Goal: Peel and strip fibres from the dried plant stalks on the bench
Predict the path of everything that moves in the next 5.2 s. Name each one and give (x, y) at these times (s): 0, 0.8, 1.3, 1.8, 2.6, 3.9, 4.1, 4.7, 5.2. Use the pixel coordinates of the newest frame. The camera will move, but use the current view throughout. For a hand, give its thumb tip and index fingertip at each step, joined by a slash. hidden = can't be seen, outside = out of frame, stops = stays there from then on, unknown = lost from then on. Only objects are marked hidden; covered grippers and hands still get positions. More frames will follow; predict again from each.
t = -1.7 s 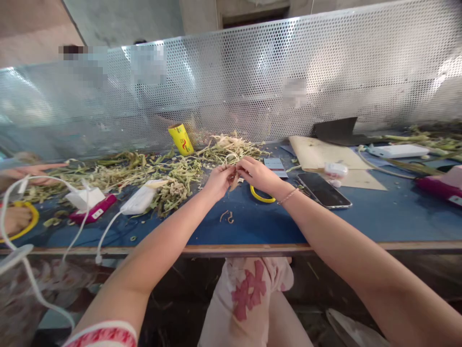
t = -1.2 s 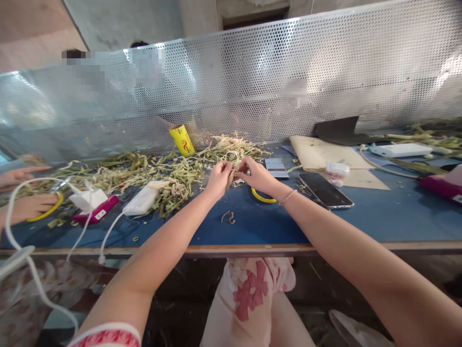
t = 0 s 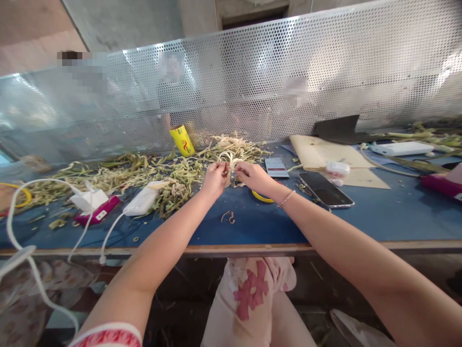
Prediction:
pale dried plant stalk: (231, 168) (234, 168) (230, 167) (229, 169) (231, 174) (236, 167) (235, 176) (243, 177) (238, 176)
left hand: (225, 162)/(226, 165) (236, 164)/(234, 165) (228, 161)/(227, 169) (227, 164)/(225, 170) (234, 164)/(231, 169) (237, 167)/(236, 166) (237, 169)/(238, 168) (244, 172)/(242, 170) (237, 167)/(237, 168)
right hand: (238, 173)/(237, 177) (237, 171)/(236, 178) (235, 172)/(231, 174) (233, 176)/(234, 182) (240, 169)/(238, 172) (243, 167)/(243, 167) (241, 168)/(240, 169) (240, 166)/(243, 167) (237, 171)/(237, 168)

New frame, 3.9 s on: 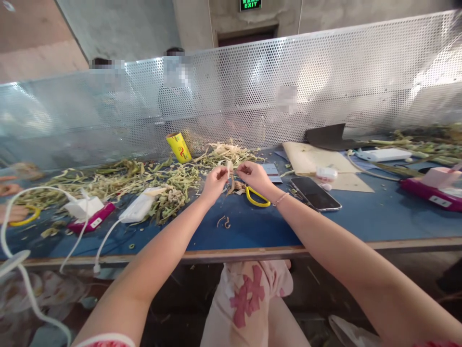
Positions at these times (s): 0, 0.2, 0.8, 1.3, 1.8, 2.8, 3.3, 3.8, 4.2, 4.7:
pale dried plant stalk: (231, 173) (230, 182) (238, 183) (233, 182) stops
right hand: (238, 173)/(238, 174) (236, 174)/(235, 175) (235, 173)/(237, 174) (232, 177)/(232, 174) (235, 177)/(231, 176) (236, 174)/(234, 176) (236, 175)/(234, 177) (236, 177)/(233, 176) (236, 176)/(229, 175) (235, 179)/(226, 179)

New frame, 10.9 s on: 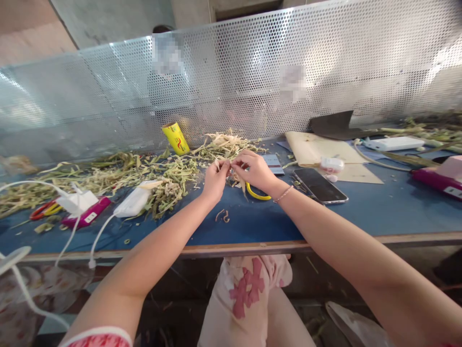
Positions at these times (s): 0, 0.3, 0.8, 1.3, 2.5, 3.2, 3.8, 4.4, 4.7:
left hand: (230, 159)/(229, 168) (230, 160)/(228, 167) (231, 162)/(231, 167) (231, 163)/(229, 168) (230, 164)/(230, 170) (233, 170)/(230, 173) (235, 171)/(231, 172) (233, 167)/(229, 170) (233, 165)/(230, 168)

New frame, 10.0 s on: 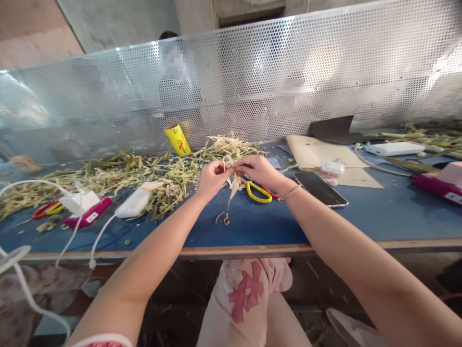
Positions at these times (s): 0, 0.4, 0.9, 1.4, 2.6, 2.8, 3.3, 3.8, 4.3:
right hand: (238, 169)/(233, 172) (236, 168)/(235, 172) (237, 168)/(237, 173) (237, 172)/(236, 176) (238, 172)/(239, 174) (236, 174)/(239, 176) (233, 176)/(236, 177) (235, 177)/(239, 180) (237, 176)/(242, 180)

